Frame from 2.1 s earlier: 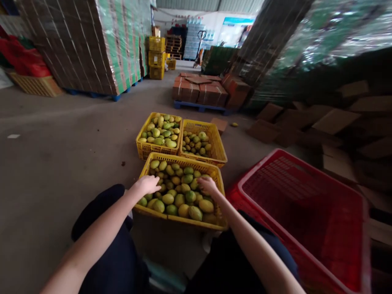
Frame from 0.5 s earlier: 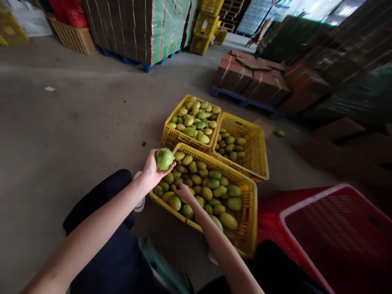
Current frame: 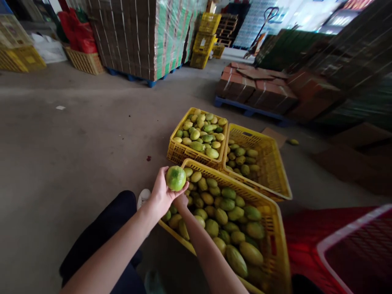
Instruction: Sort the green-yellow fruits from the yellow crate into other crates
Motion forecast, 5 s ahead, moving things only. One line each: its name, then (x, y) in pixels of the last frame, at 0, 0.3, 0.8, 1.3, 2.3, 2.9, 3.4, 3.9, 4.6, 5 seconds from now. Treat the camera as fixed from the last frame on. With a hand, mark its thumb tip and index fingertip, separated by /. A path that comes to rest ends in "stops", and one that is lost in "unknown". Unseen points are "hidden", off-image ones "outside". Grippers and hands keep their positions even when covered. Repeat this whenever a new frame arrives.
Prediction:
green lemon-like fruit: (176, 178) (192, 178) (244, 189) (273, 215) (297, 222) (256, 209) (250, 202) (267, 222) (273, 236) (278, 238)
yellow-green lemon-like fruit: hidden (188, 206) (258, 207) (306, 223) (343, 253) (293, 230) (275, 224) (292, 238) (331, 273) (309, 255)
left hand: (168, 167)/(175, 169) (185, 165)/(192, 168) (242, 176)/(255, 186) (300, 241)/(262, 196) (307, 237)/(284, 202) (265, 197)/(253, 196) (250, 182)/(246, 193) (276, 193)/(274, 207) (272, 210)/(286, 232) (282, 218)/(286, 235)

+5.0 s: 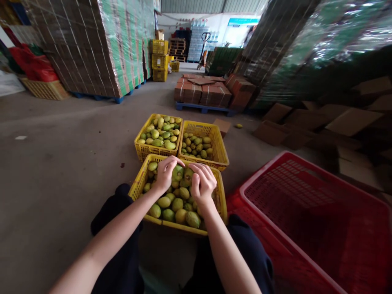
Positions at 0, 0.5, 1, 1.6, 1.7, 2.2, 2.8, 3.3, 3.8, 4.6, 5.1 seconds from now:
green lemon-like fruit: (177, 172) (172, 169) (175, 165) (172, 164) (173, 165) (172, 162) (169, 146) (180, 156) (173, 153) (173, 156) (172, 158)
yellow-green lemon-like fruit: (189, 174) (189, 173) (189, 172) (193, 172) (193, 172) (191, 170) (205, 156) (198, 160) (196, 161) (197, 166) (200, 169)
left hand: (176, 160)/(182, 169) (170, 155)/(171, 161) (171, 151)/(174, 156) (170, 152)/(175, 158) (169, 154)/(174, 159) (169, 158)/(176, 156) (177, 149)/(168, 137) (189, 162)/(183, 149) (169, 144)/(175, 147) (168, 147)/(178, 150) (169, 149)/(179, 150)

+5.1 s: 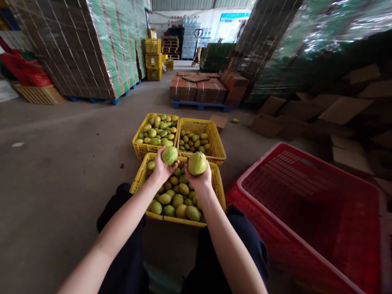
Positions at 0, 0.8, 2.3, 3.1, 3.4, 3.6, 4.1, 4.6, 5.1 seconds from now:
green lemon-like fruit: (170, 155) (175, 155) (180, 154) (181, 157) (178, 152) (173, 148) (171, 153) (166, 160) (169, 166)
yellow-green lemon-like fruit: (197, 163) (193, 161) (197, 152) (200, 152) (194, 154) (194, 151) (189, 158) (187, 164) (176, 156)
left hand: (166, 146)/(176, 147) (168, 151)/(178, 150) (185, 160)/(185, 146) (185, 162)/(188, 148) (182, 157)/(181, 141) (181, 154)/(175, 138) (166, 143)/(174, 143) (163, 151)/(167, 144) (168, 151)/(174, 150)
right hand: (203, 157)/(196, 155) (199, 157)/(189, 154) (196, 156)/(196, 143) (202, 158)/(191, 147) (196, 160)/(187, 149) (190, 157)/(196, 146) (193, 152)/(190, 150) (195, 151)/(190, 155) (162, 169)/(170, 155)

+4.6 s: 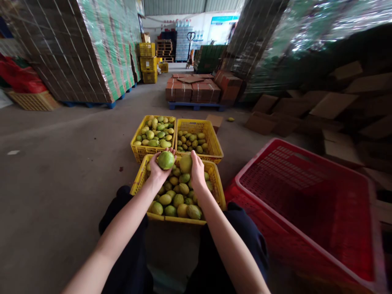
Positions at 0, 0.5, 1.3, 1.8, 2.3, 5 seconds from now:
green lemon-like fruit: (165, 160) (169, 166) (191, 154) hidden hidden hidden
yellow-green lemon-like fruit: (186, 163) (174, 156) (166, 161) (171, 169) (177, 165) (194, 187)
left hand: (161, 152)/(166, 145) (167, 151)/(173, 150) (160, 152)/(166, 149) (166, 155)/(171, 156) unknown
right hand: (193, 150)/(188, 154) (161, 169)/(169, 155) (186, 153)/(191, 147) (170, 167)/(175, 153) (168, 170)/(179, 155) (196, 174)/(196, 178)

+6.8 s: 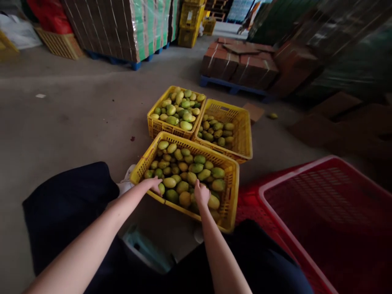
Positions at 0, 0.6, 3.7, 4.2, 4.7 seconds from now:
bumpy yellow-green fruit: hidden hidden (176, 152) (169, 145) (169, 146)
left hand: (160, 198)/(162, 181) (160, 193)/(165, 179) (176, 140)/(188, 150) (167, 138)/(179, 141) (167, 137)/(178, 142)
right hand: (197, 180)/(193, 187) (188, 172)/(182, 177) (205, 178)/(205, 180) (189, 190)/(190, 189) (203, 166)/(205, 167)

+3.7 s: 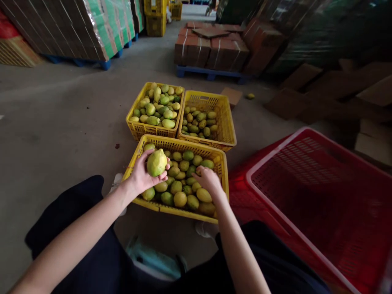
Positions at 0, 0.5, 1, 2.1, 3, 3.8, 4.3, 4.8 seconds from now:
bumpy yellow-green fruit: (157, 163) (149, 156) (149, 157) (187, 151) (176, 170) (170, 160) (171, 162) (171, 154)
large yellowish fruit: hidden hidden (184, 172) (222, 171) (205, 178) (191, 167) (194, 170) (198, 167)
left hand: (155, 149)/(168, 158) (145, 148)/(157, 150) (145, 148)/(156, 152) (197, 158)/(187, 146) (190, 188)/(179, 159) (163, 160)/(177, 143) (173, 158)/(173, 158) (169, 141)/(176, 147)
right hand: (194, 177)/(195, 179) (182, 189)/(184, 189) (189, 168)/(191, 167) (239, 164)/(224, 163) (197, 181)/(220, 164) (188, 168)/(197, 152) (197, 151)/(190, 162) (205, 155)/(198, 153)

